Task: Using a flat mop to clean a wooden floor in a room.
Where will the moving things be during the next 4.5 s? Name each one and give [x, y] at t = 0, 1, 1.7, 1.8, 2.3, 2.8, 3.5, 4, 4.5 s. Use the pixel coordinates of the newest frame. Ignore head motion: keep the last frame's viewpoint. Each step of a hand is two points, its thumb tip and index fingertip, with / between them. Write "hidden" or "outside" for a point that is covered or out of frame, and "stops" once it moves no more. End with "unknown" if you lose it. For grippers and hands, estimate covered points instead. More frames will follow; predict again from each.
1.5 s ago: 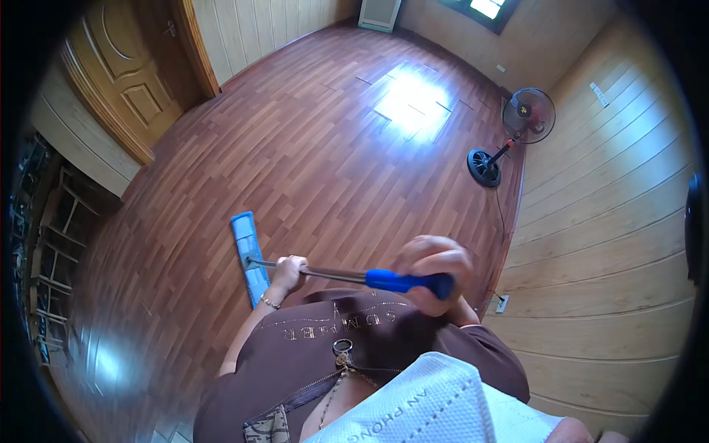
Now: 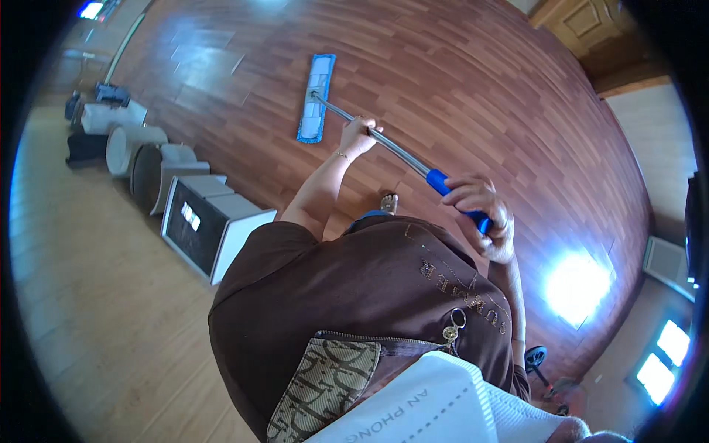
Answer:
blue flat mop with metal handle: [379, 137] outside hidden hidden [338, 113] [376, 61] hidden hidden [55, 144]
left hand: [380, 129]/[368, 132] [431, 74]/[404, 86] [203, 379]/[182, 360] [240, 391]/[239, 363] [395, 176]/[389, 165] [378, 129]/[364, 137] [407, 115]/[363, 114] unknown

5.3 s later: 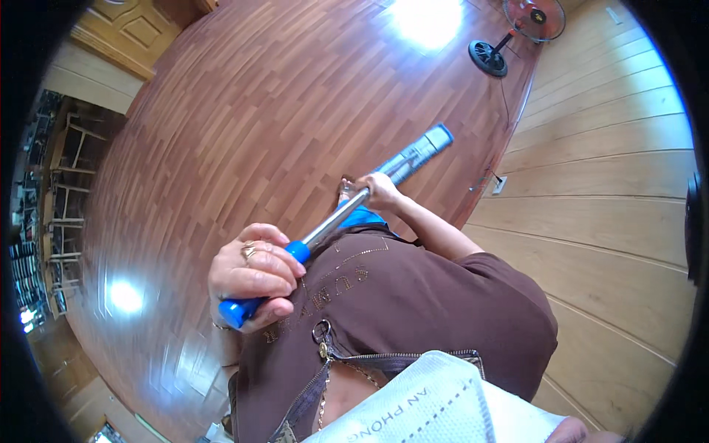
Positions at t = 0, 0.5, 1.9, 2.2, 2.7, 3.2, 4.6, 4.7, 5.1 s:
blue flat mop with metal handle: [359, 199] [215, 217] [580, 237] [582, 193] [497, 213] [516, 254] hidden hidden hidden
right hand: [361, 200]/[358, 196] [312, 195]/[313, 183] [537, 242]/[526, 242] [537, 206]/[536, 203] [454, 212]/[454, 212] [475, 233]/[474, 232] unknown

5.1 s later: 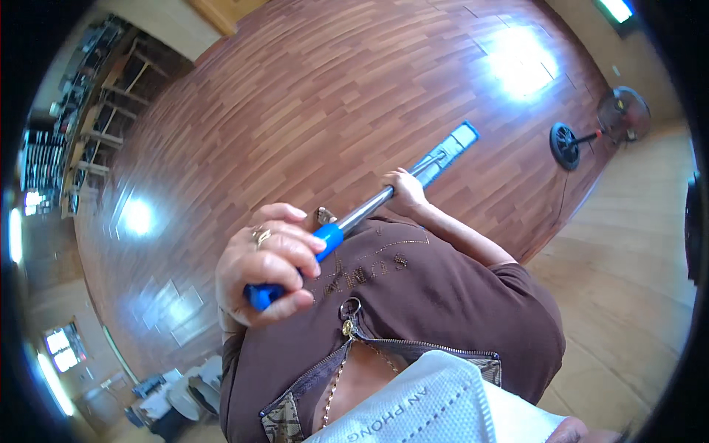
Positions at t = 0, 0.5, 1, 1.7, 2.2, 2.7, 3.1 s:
blue flat mop with metal handle: [381, 197] [611, 333] [643, 262] [546, 257] [492, 268] [457, 312] [470, 247]
left hand: [316, 300]/[298, 285] [631, 381]/[631, 386] [666, 281]/[667, 282] [571, 296]/[571, 296] [493, 314]/[494, 312] [434, 374]/[431, 374] [461, 304]/[460, 303]
right hand: [384, 198]/[384, 194] [576, 312]/[576, 311] [614, 263]/[613, 257] [519, 242]/[519, 240] [481, 243]/[482, 243] [452, 271]/[456, 271] [460, 219]/[464, 219]

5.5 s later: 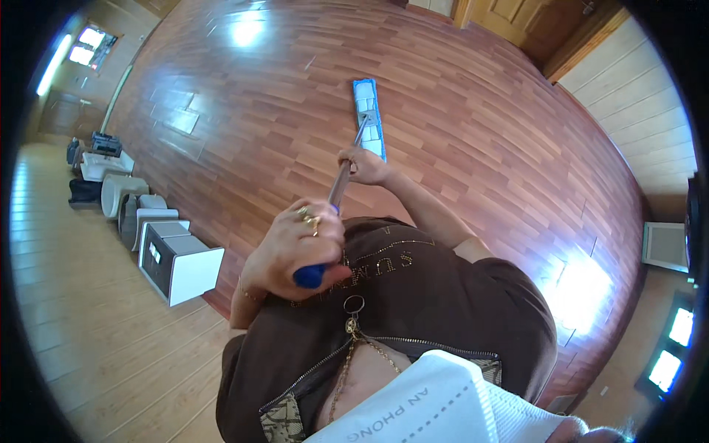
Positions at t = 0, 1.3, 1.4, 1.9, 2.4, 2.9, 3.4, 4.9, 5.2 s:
blue flat mop with metal handle: [345, 173] [420, 130] [408, 128] [392, 129] [402, 139] [407, 142] [426, 151] [395, 162] [403, 184]
left hand: [348, 274]/[334, 261] [425, 133]/[414, 129] [413, 130]/[403, 127] [389, 130]/[380, 133] [386, 147]/[382, 152] [395, 152]/[391, 157] [424, 156]/[414, 157] [380, 159]/[375, 159] [370, 178]/[370, 184]
right hand: [344, 177]/[343, 166] [458, 172]/[458, 168] [443, 165]/[443, 162] [447, 143]/[448, 141] [473, 124]/[461, 111] [487, 123]/[479, 117] [503, 192]/[492, 181] [442, 185]/[439, 173] [455, 191]/[452, 187]

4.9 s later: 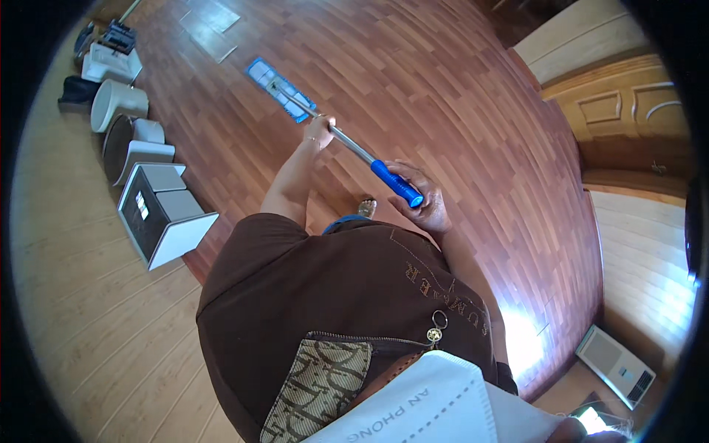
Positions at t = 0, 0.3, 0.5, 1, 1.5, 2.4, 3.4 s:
blue flat mop with metal handle: [340, 135] [329, 173] [369, 223] [377, 187] [479, 322] [537, 386] [557, 421]
left hand: [339, 131]/[331, 129] [305, 152]/[302, 161] [349, 201]/[339, 206] [373, 180]/[352, 182] [466, 291]/[451, 279] [516, 358]/[516, 352] [538, 405]/[538, 406]
right hand: [387, 198]/[390, 171] [404, 221]/[399, 209] [443, 263]/[436, 254] [471, 265]/[470, 249] outside outside outside

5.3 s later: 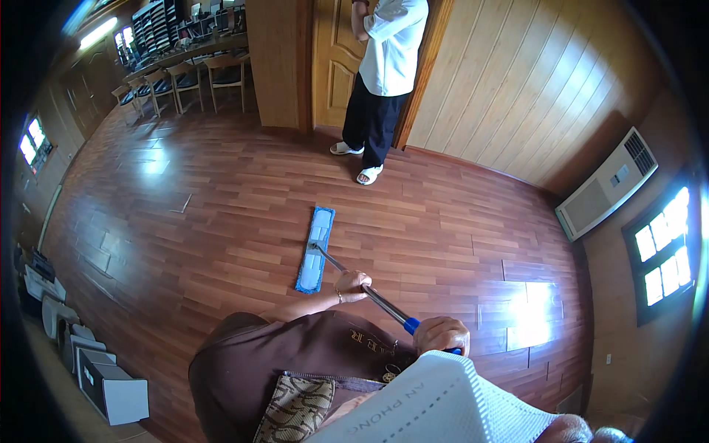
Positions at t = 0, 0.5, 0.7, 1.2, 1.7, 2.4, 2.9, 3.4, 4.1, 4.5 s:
blue flat mop with metal handle: [372, 295] [344, 269] [322, 256] [299, 246] [245, 235] [193, 274] [204, 255] [252, 245] [282, 242] [217, 265]
left hand: [373, 292]/[362, 289] [352, 270]/[342, 269] [335, 261]/[322, 259] [317, 253]/[305, 253] [282, 270]/[282, 236] [161, 330]/[147, 306] [149, 301]/[146, 282] [195, 260]/[195, 252] [244, 271]/[241, 267] [200, 307]/[195, 305]
right hand: [433, 370]/[425, 355] [382, 337]/[376, 322] [344, 312]/[342, 303] [306, 298]/[304, 286] [271, 302]/[272, 279] [207, 292]/[209, 285] [226, 266]/[227, 262] [280, 247]/[284, 247] [297, 236]/[300, 233] [231, 256]/[228, 253]

